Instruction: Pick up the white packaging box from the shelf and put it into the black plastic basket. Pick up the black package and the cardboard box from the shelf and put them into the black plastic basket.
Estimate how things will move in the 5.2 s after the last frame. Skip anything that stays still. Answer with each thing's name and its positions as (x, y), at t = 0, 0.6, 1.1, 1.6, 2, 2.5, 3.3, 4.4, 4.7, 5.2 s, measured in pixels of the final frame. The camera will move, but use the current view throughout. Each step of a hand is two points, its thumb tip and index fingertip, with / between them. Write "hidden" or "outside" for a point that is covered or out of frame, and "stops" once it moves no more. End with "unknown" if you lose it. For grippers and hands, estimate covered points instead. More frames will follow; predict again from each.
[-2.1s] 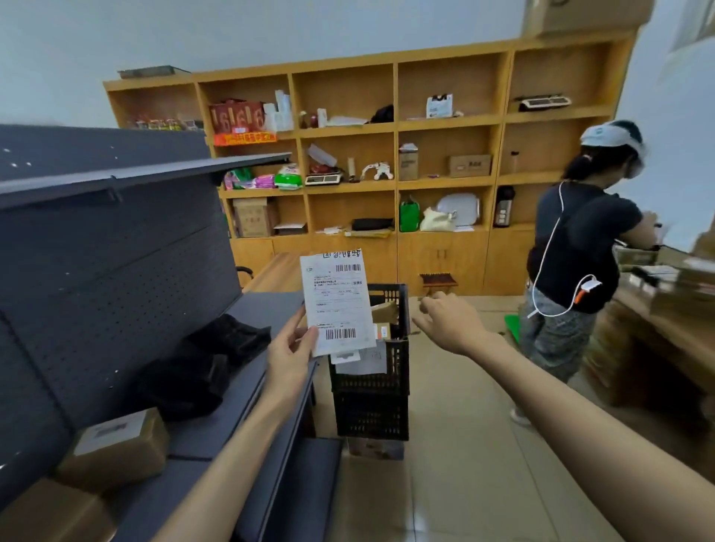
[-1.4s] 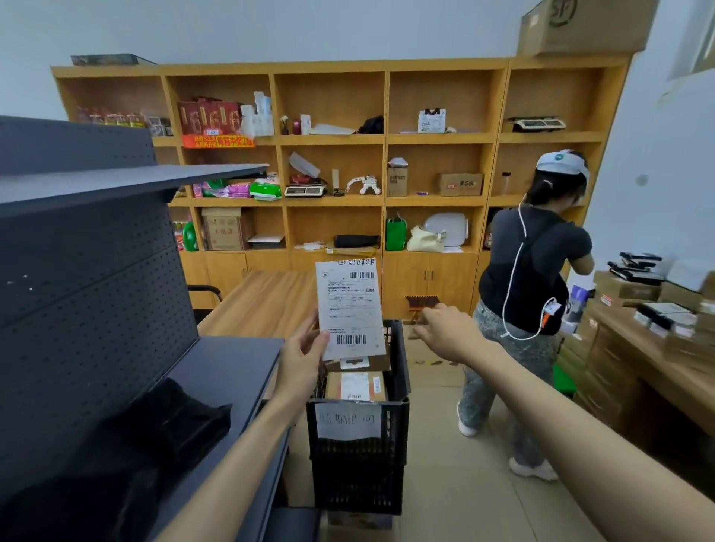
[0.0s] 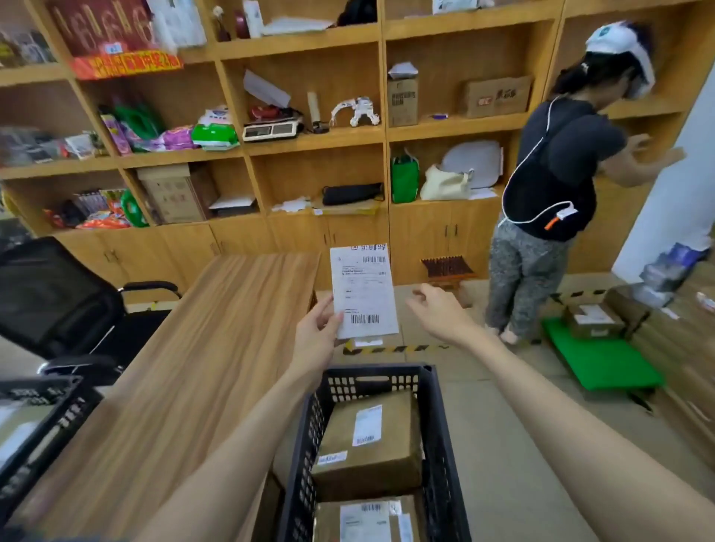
small white box with label: (363, 292) (356, 392) (346, 418) (341, 407) (340, 419) (340, 419) hidden hidden hidden hidden
left hand: (342, 315)/(337, 294) (338, 401)/(346, 393) (325, 428)/(326, 419) (331, 394)/(330, 387) (315, 296)/(309, 299) outside unknown
right hand: (408, 297)/(413, 291) (367, 388)/(362, 398) (352, 404)/(353, 412) (368, 376)/(369, 380) (349, 283)/(363, 292) (82, 396)/(120, 388) unknown

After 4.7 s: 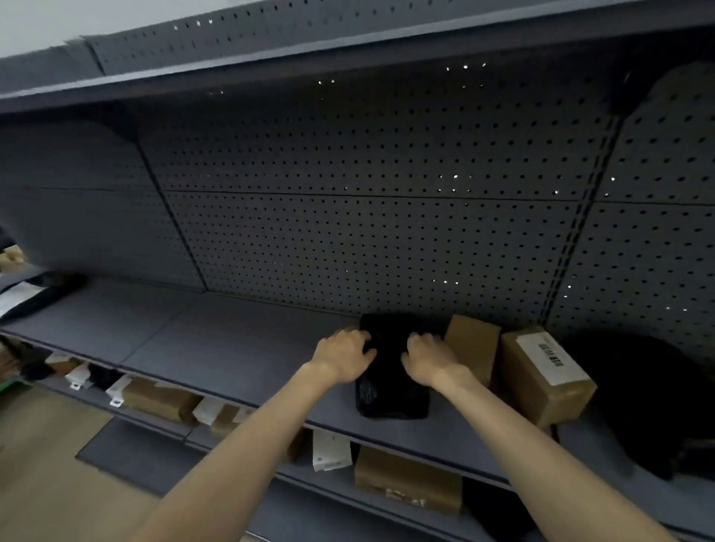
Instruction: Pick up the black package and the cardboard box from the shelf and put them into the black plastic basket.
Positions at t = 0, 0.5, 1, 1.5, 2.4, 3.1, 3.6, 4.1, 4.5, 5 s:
flat black plastic package with label: (392, 369) (390, 364) (358, 350) (342, 347) (353, 369) (348, 316) (342, 236) (334, 241) (338, 304) (337, 354)
left hand: (375, 348)/(369, 333) (369, 357)/(368, 346) (347, 334)/(350, 352) (318, 337)/(320, 309) (328, 369)/(330, 360) (321, 322)/(328, 311) (311, 247)/(318, 229) (305, 254)/(311, 234) (315, 308)/(320, 304) (315, 361)/(321, 353)
right hand: (404, 350)/(412, 348) (393, 351)/(401, 349) (357, 333)/(357, 323) (359, 336)/(352, 332) (357, 376)/(367, 382) (357, 327)/(362, 321) (357, 254)/(373, 241) (354, 258)/(363, 242) (355, 316)/(360, 308) (351, 368)/(370, 358)

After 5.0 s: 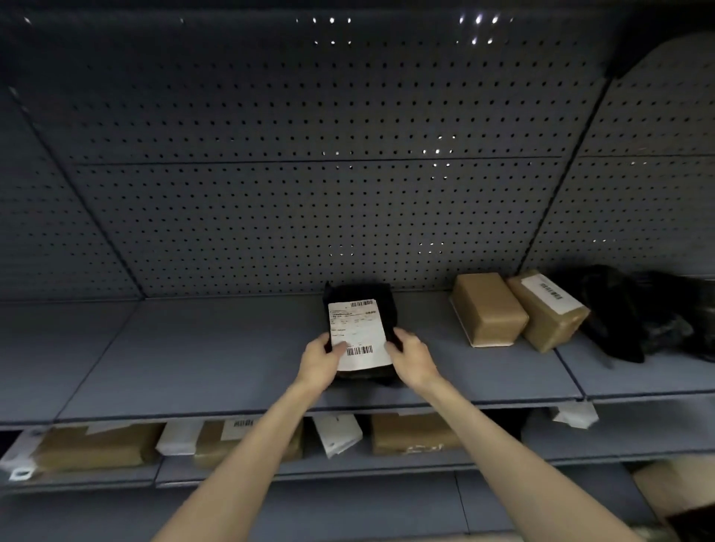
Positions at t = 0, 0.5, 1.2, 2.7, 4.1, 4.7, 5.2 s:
small cardboard box with full-face label: (487, 308) (487, 308) (490, 304) (486, 334) (499, 251) (514, 222) (518, 221)
left hand: (344, 345)/(342, 336) (384, 307)/(380, 288) (499, 317)/(488, 299) (483, 328)/(478, 316) (501, 275)/(491, 257) (522, 247)/(505, 223) (527, 239)/(527, 215)
right hand: (387, 343)/(396, 329) (423, 306)/(433, 299) (523, 311)/(525, 314) (522, 335)/(519, 340) (550, 266)/(540, 244) (566, 240)/(558, 213) (567, 237)/(557, 214)

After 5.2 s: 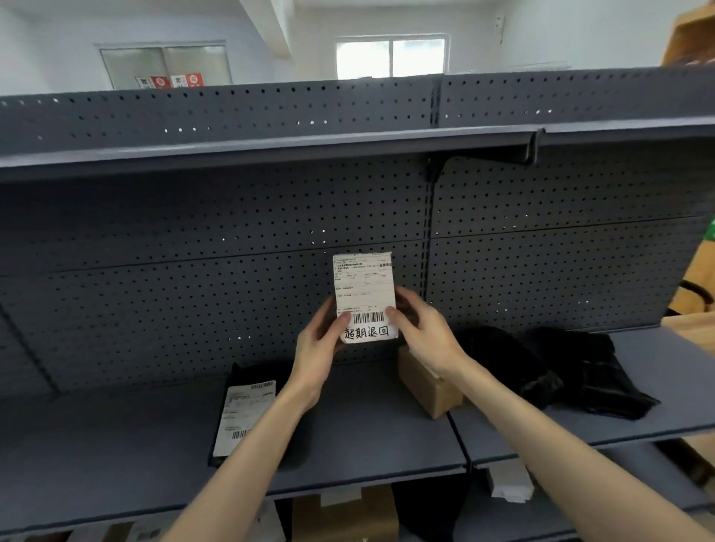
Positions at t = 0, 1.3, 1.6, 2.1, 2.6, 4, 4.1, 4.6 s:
small cardboard box with full-face label: (365, 297) outside outside outside outside outside outside outside
left hand: (351, 314)/(347, 294) outside outside outside outside outside outside outside
right hand: (389, 309)/(387, 290) outside outside outside outside outside outside outside

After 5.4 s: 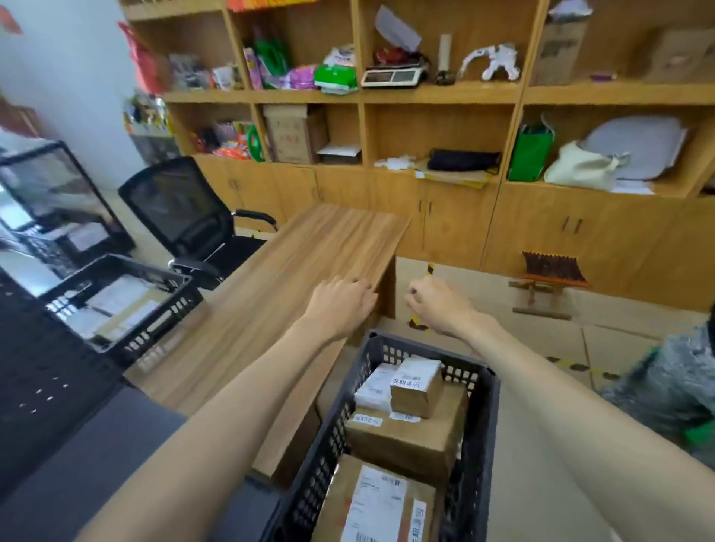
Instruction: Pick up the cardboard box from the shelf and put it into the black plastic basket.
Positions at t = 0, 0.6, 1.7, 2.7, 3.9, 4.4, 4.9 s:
left hand: (373, 291)/(366, 289) (29, 411)/(19, 399) unknown
right hand: (406, 294)/(419, 309) (100, 363)/(122, 349) unknown

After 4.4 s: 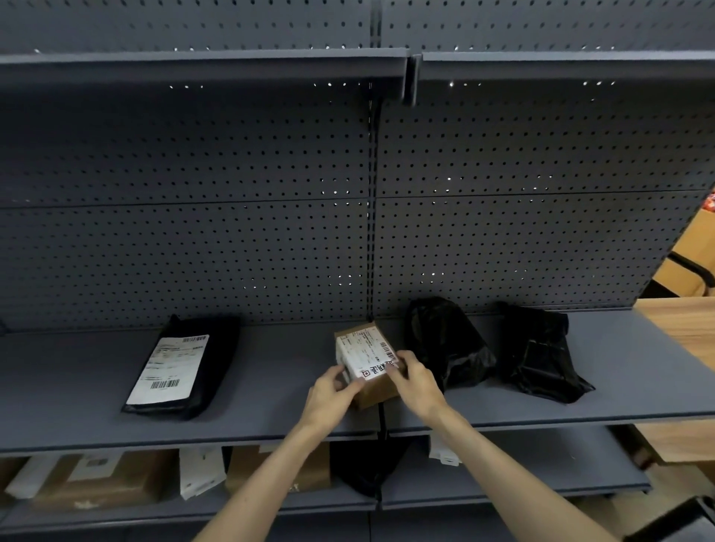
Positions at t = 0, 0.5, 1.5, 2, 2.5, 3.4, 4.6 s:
small cardboard box with two labels: (368, 363) (361, 374) (365, 277) (366, 234) (366, 240) outside outside
left hand: (361, 378)/(344, 364) (337, 361)/(321, 350) (339, 291)/(339, 282) (337, 248)/(334, 233) (336, 254)/(319, 238) outside outside
right hand: (389, 365)/(393, 353) (391, 365)/(397, 356) (394, 290)/(393, 272) (402, 246)/(400, 223) (399, 254)/(394, 238) outside outside

